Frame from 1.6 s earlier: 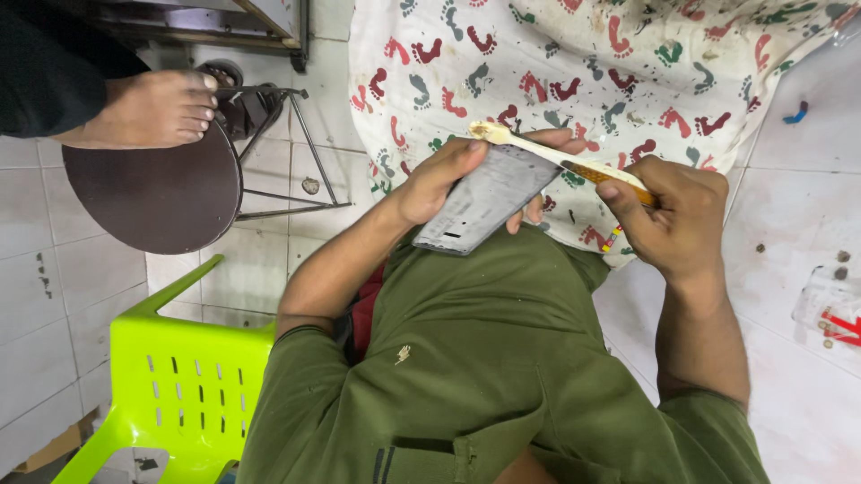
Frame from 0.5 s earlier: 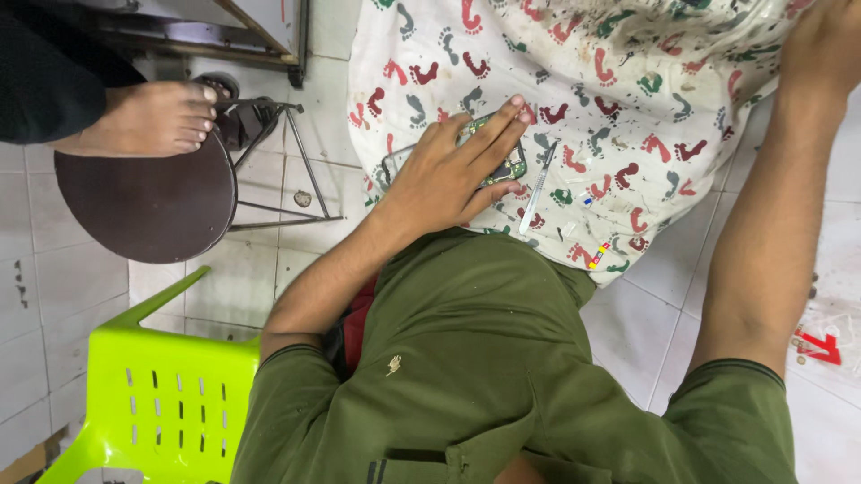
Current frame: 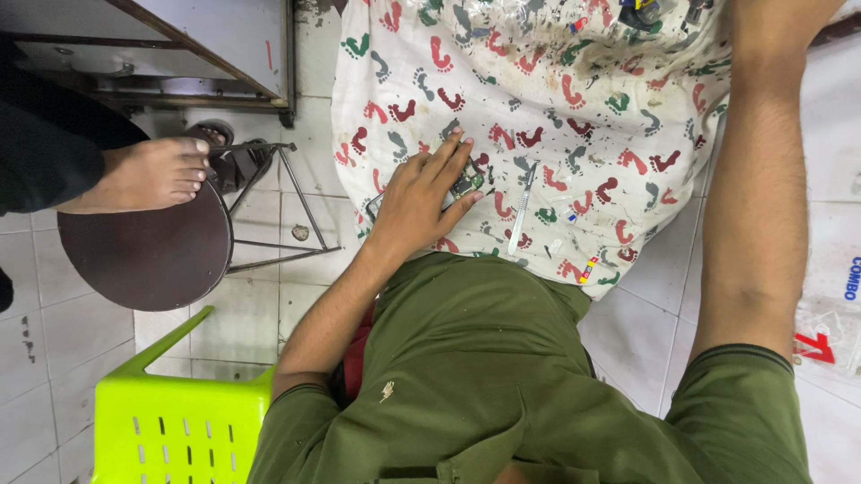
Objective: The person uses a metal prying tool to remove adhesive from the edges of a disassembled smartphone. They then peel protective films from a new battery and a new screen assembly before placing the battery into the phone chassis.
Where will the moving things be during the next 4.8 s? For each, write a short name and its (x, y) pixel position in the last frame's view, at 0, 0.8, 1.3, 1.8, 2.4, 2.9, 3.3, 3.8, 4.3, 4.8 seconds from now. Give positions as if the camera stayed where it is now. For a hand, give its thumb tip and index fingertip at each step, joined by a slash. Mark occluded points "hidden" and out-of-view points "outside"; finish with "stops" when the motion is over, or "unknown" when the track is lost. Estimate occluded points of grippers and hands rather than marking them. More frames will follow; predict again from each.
disassembled smartphone chassis: (430, 195) (430, 191) (429, 194) (443, 186) (471, 169) (548, 169) (547, 172) (546, 164) (538, 154) (524, 146)
left hand: (477, 197)/(468, 139) (475, 201)/(469, 145) (476, 207)/(471, 152) (481, 204)/(476, 148) (478, 116)/(479, 92) (501, 82)/(539, 70) (501, 87)/(537, 77) (497, 79)/(536, 54) (484, 73)/(512, 38) (479, 58)/(520, 44)

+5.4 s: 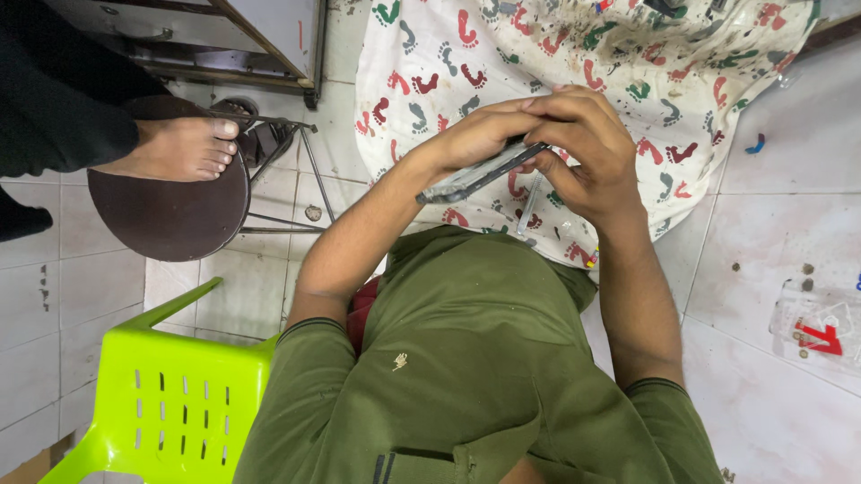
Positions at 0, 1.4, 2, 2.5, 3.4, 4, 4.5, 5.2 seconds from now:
disassembled smartphone chassis: (495, 164) (451, 151) (463, 140) (463, 141) (454, 152) stops
left hand: (539, 117)/(563, 114) (446, 155)/(436, 125) (451, 105)/(464, 93) (459, 134)/(440, 105) (451, 150)/(445, 144) (446, 150)/(448, 144) (453, 155)/(452, 143) (441, 125)/(440, 95)
right hand: (519, 153)/(533, 126) (448, 147)/(460, 142) (449, 196)/(475, 137) (477, 156)/(490, 148) (461, 144)/(467, 142) (459, 146)/(463, 141) (457, 151)/(462, 140) (485, 148)/(482, 128)

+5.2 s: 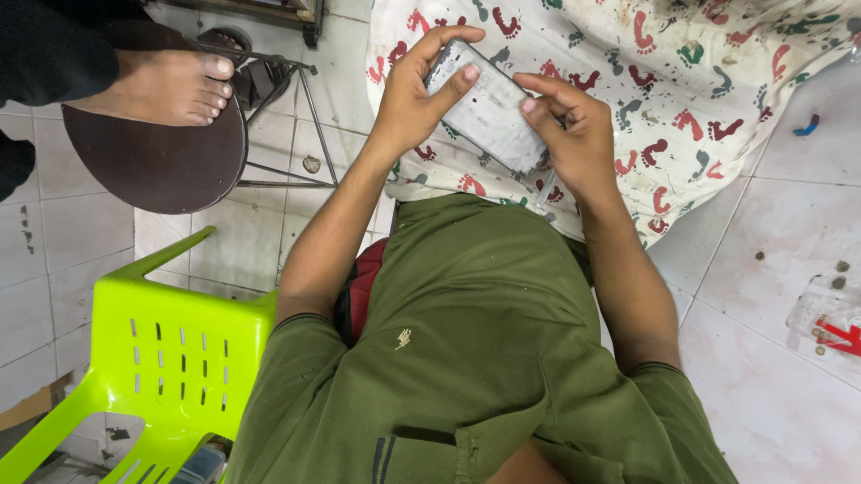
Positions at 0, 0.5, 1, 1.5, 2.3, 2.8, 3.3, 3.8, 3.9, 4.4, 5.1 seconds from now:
disassembled smartphone chassis: (490, 108) (507, 150) (509, 172) (507, 178) (520, 172) (524, 136) (532, 101) (521, 117) (521, 115) (520, 114) (500, 117)
left hand: (475, 71)/(477, 34) (477, 81)/(501, 71) (484, 109)/(502, 105) (489, 111)/(509, 108) (494, 101)/(515, 94) (484, 60)/(521, 37) (410, 74)/(472, 3) (478, 31)/(509, 28) (483, 35)/(518, 31) (494, 41)/(532, 33) (489, 132)/(497, 94)
right hand: (521, 103)/(520, 78) (551, 147)/(551, 120) (559, 174)/(561, 155) (559, 181)/(558, 158) (560, 201)/(565, 144) (516, 236)/(556, 160) (626, 131)/(623, 82) (559, 236)/(515, 187) (556, 234)/(517, 185) (555, 212)/(534, 152) (510, 124)/(538, 112)

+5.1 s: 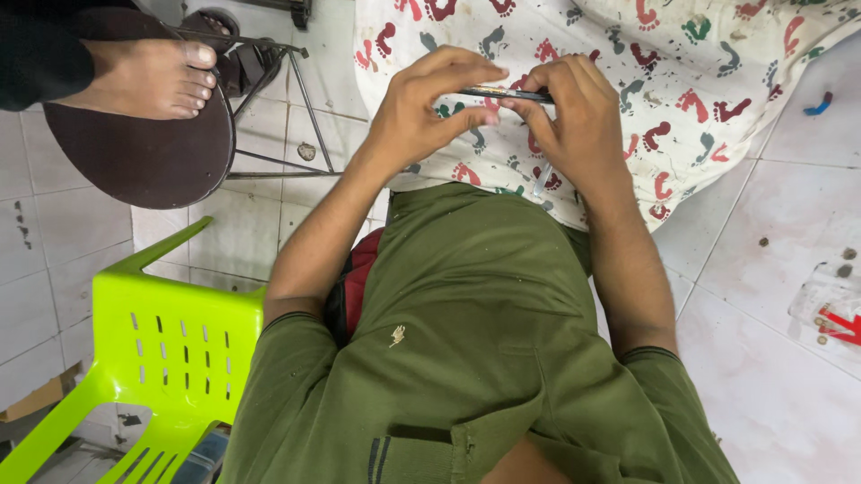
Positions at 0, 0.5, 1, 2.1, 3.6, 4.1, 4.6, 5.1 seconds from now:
disassembled smartphone chassis: (495, 95) (492, 109) (497, 125) (512, 161) (513, 88) (487, 129) (447, 133) (443, 129)
left hand: (483, 112)/(492, 70) (480, 106)/(479, 93) (483, 120)/(486, 112) (465, 149)/(488, 139) (471, 73)/(469, 27) (414, 138)/(490, 28) (399, 103)/(481, 60) (395, 104)/(475, 55)
right hand: (507, 102)/(536, 89) (511, 107)/(520, 101) (520, 122)/(528, 110) (559, 147)/(579, 147) (573, 123)/(562, 117) (560, 186)/(538, 162) (541, 189)/(528, 190) (529, 182)/(518, 173)

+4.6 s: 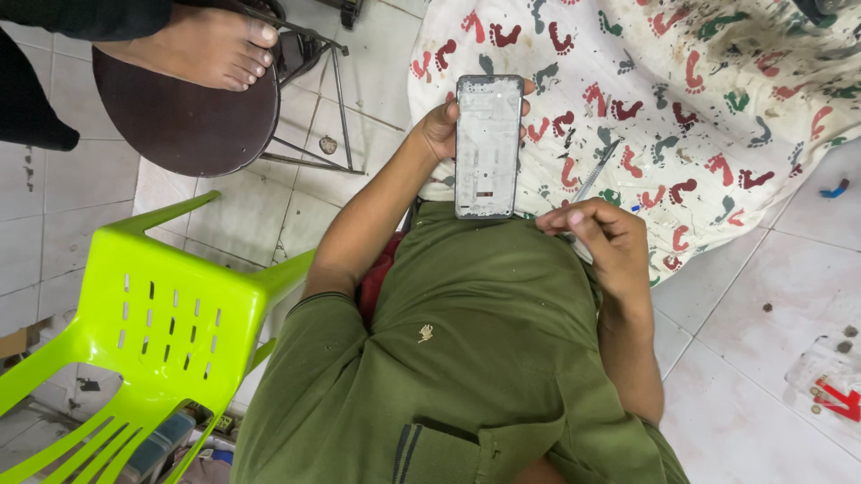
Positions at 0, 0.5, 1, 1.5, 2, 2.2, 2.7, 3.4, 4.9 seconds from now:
disassembled smartphone chassis: (487, 147) (484, 143) (486, 141) (504, 149) (510, 155) (506, 163) (508, 133) (508, 137) (508, 150)
screen assembly with pink film: hidden hidden hidden hidden hidden hidden hidden outside (744, 145)
left hand: (451, 109)/(531, 86) (446, 109)/(525, 81) (448, 106)/(526, 81) (478, 134)/(537, 91) (482, 129)/(540, 91) (479, 134)/(536, 100) (480, 88)/(536, 68) (486, 66)/(533, 40) (529, 97)/(531, 87)
right hand: (572, 213)/(558, 212) (560, 205)/(550, 195) (547, 201)/(539, 189) (519, 165)/(521, 155) (588, 134)/(574, 137) (613, 110)/(594, 112) (563, 101)/(543, 96) (586, 41)/outside (768, 174)/(686, 84)

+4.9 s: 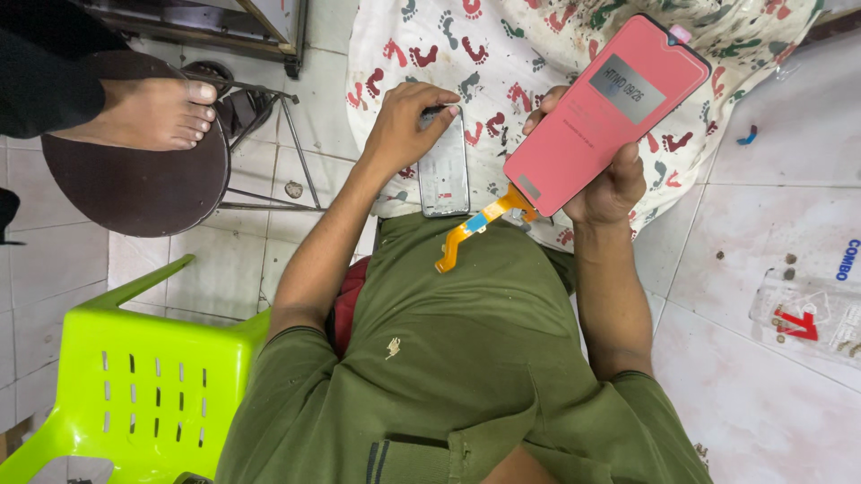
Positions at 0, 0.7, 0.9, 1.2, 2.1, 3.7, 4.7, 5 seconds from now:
disassembled smartphone chassis: (443, 161) (449, 142) stops
screen assembly with pink film: (607, 116) (626, 162) (627, 169) (626, 172) (577, 200) (535, 242) (521, 199) (514, 190)
left hand: (452, 109)/(453, 99) (489, 199)/(509, 147) (483, 204)/(501, 147) (482, 206)/(508, 150) (508, 161)/(519, 135) (533, 231)/(540, 175) (529, 183)/(510, 169) (521, 175)/(505, 161)
right hand: (645, 136)/(564, 72) (583, 208)/(628, 88) (584, 215)/(632, 95) (585, 223)/(633, 99) (505, 211)/(598, 140) (553, 204)/(562, 189) unknown

